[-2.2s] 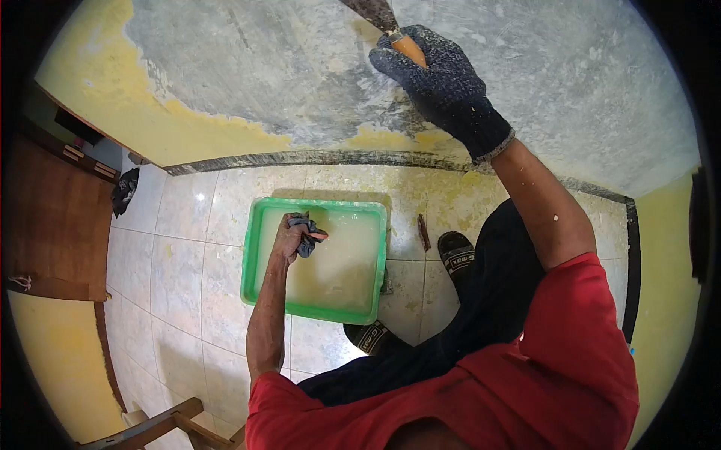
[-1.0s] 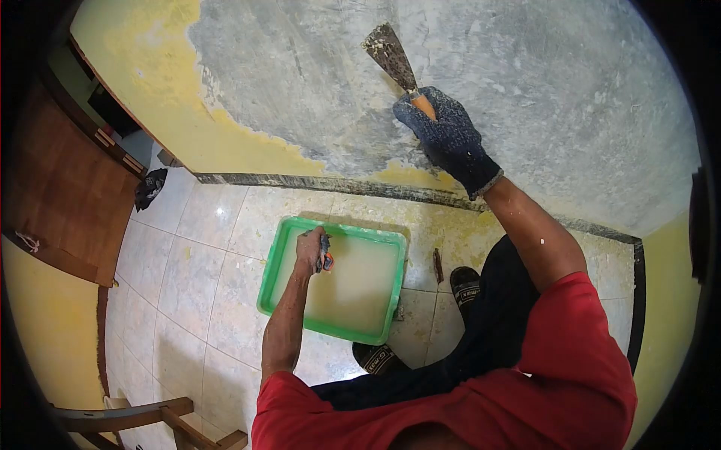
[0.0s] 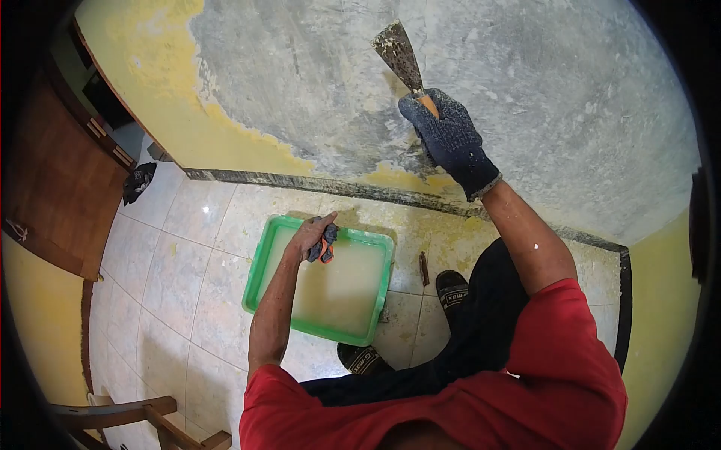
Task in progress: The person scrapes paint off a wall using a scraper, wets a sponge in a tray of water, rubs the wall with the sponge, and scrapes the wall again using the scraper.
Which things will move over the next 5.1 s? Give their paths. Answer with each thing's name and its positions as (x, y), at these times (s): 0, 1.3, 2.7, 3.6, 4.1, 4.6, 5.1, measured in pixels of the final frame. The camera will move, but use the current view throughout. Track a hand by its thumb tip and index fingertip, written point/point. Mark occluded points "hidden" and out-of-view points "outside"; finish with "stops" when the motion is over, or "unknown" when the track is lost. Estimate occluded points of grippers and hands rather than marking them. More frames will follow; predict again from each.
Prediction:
metal scraper with orange handle: (410, 78) (510, 71) (466, 89) (479, 100) (470, 107) stops
gray and orange sponge cloth: (324, 242) (334, 145) (427, 152) (338, 111) (404, 163) (433, 171) (377, 162)
left hand: (333, 213)/(334, 229) (323, 125)/(329, 132) (435, 157)/(420, 144) (353, 108)/(339, 106) (415, 163)/(405, 155) (440, 170)/(424, 171) (384, 153)/(371, 160)
right hand: (412, 117)/(401, 107) (502, 96)/(505, 115) (468, 112)/(466, 115) (478, 120)/(474, 121) (474, 123)/(469, 127) stops

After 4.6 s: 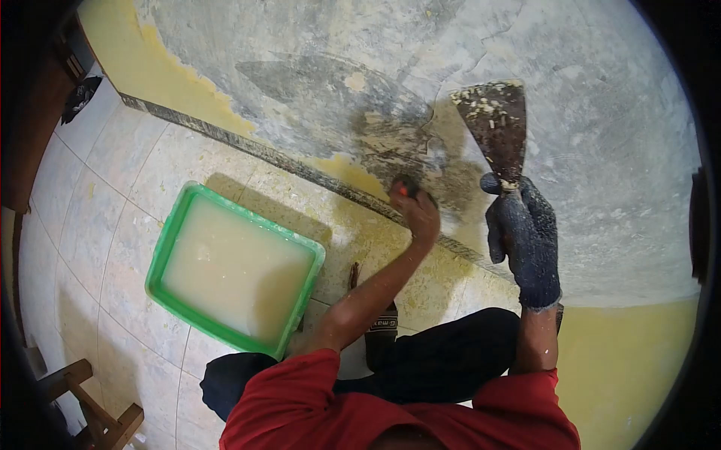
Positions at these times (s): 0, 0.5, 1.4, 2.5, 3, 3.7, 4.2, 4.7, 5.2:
metal scraper with orange handle: (507, 163) (512, 167) (532, 161) (468, 156) (443, 150) (457, 147) (499, 159) (496, 166) (510, 152)
gray and orange sponge cloth: (404, 188) (336, 153) (433, 188) (303, 138) (336, 147) (407, 175) (321, 160) (370, 130) (437, 116)
left hand: (413, 191)/(393, 183) (350, 146)/(329, 148) (430, 192)/(432, 177) (312, 129)/(294, 135) (333, 141)/(322, 134) (400, 171)/(389, 164) (329, 155)/(312, 160) (383, 136)/(358, 127) (429, 118)/(413, 105)
right hand: (503, 196)/(488, 184) (510, 198)/(492, 189) (535, 186)/(510, 175) (477, 189)/(468, 172) (457, 179)/(449, 166) (469, 179)/(459, 167) (511, 190)/(495, 177) (507, 201)/(495, 186) (513, 190)/(498, 174)

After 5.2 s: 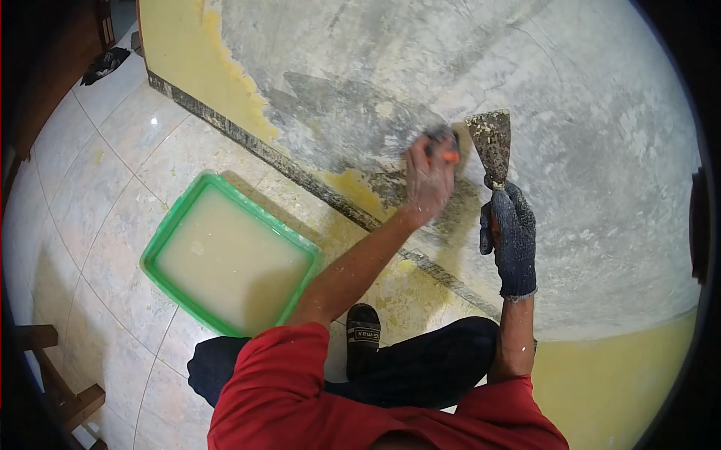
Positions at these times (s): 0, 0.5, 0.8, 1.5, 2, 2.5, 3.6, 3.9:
metal scraper with orange handle: (496, 169) (447, 175) (418, 171) (396, 154) (391, 154) (390, 153) (380, 161) (378, 160)
gray and orange sponge cloth: (443, 144) (320, 136) (389, 226) (393, 197) (390, 197) (391, 196) (382, 209) (379, 213)
left hand: (437, 145)/(426, 134) (315, 121)/(317, 127) (375, 188)/(389, 203) (391, 151)/(408, 161) (385, 148)/(402, 155) (383, 146)/(399, 154) (373, 157)/(390, 164) (371, 157)/(394, 162)
right hand: (497, 194)/(486, 186) (463, 191)/(453, 187) (428, 192)/(426, 184) (405, 187)/(402, 177) (396, 184)/(396, 183) (391, 180)/(392, 180) (376, 196)/(379, 179) (373, 199)/(378, 189)

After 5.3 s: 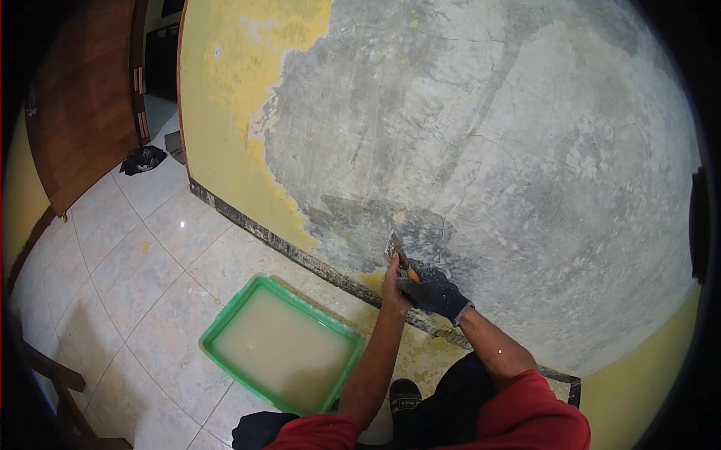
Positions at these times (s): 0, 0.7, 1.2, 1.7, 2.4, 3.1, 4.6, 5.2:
gray and orange sponge cloth: (408, 295) (406, 296) (405, 295) (406, 296) (410, 284) stops
left hand: (395, 256)/(413, 256) (393, 257)/(412, 257) (394, 256)/(413, 257) (394, 257)/(413, 255) (400, 249)/(413, 251) (402, 245)/(414, 248) (403, 241)/(414, 247) (396, 238)/(410, 244)
right hand: (402, 283)/(407, 277) (401, 286)/(406, 277) (400, 286)/(404, 275) (400, 288)/(405, 280) (409, 272)/(409, 274) (416, 275)/(415, 272) (411, 268)/(409, 262) (406, 269)/(408, 259)

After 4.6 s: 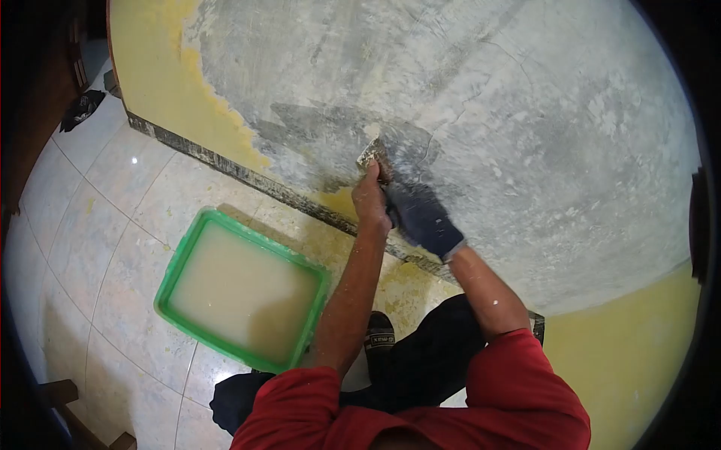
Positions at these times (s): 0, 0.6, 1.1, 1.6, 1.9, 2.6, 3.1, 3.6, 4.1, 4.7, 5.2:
left hand: (378, 160)/(391, 168) (368, 157)/(385, 164) (373, 158)/(388, 162) (383, 157)/(398, 167) (381, 158)/(397, 164) (376, 157)/(392, 162) (369, 149)/(388, 156) (381, 156)/(395, 169) (371, 150)/(386, 159) (372, 145)/(389, 165) (380, 150)/(396, 165)
right hand: (391, 198)/(388, 190) (385, 199)/(385, 185) (389, 193)/(381, 187) (403, 186)/(395, 198) (400, 186)/(393, 204) (392, 197)/(394, 212) (392, 192)/(395, 202) (398, 198)/(398, 202) (393, 189)/(392, 197) (392, 194)/(395, 198) (402, 192)/(400, 201)

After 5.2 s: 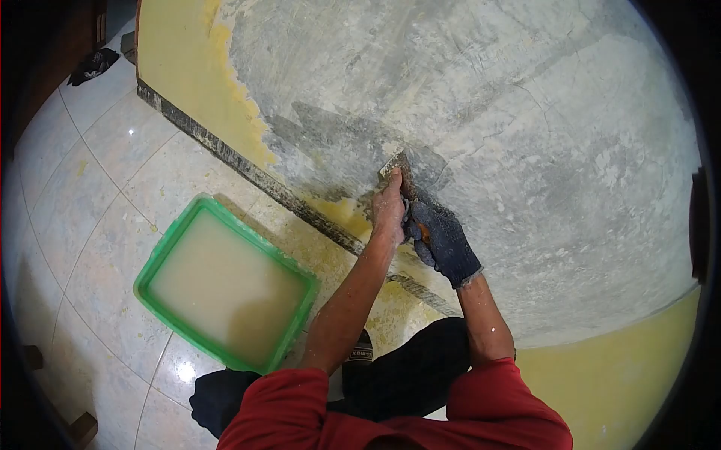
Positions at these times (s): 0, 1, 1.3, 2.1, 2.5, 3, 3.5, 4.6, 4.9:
right hand: (416, 214)/(410, 222) (409, 229)/(407, 220) (411, 231)/(406, 219) (408, 214)/(407, 220) (407, 221)/(407, 217) (408, 209)/(404, 222) (412, 209)/(412, 218) (408, 201)/(407, 214) (411, 210)/(405, 219)

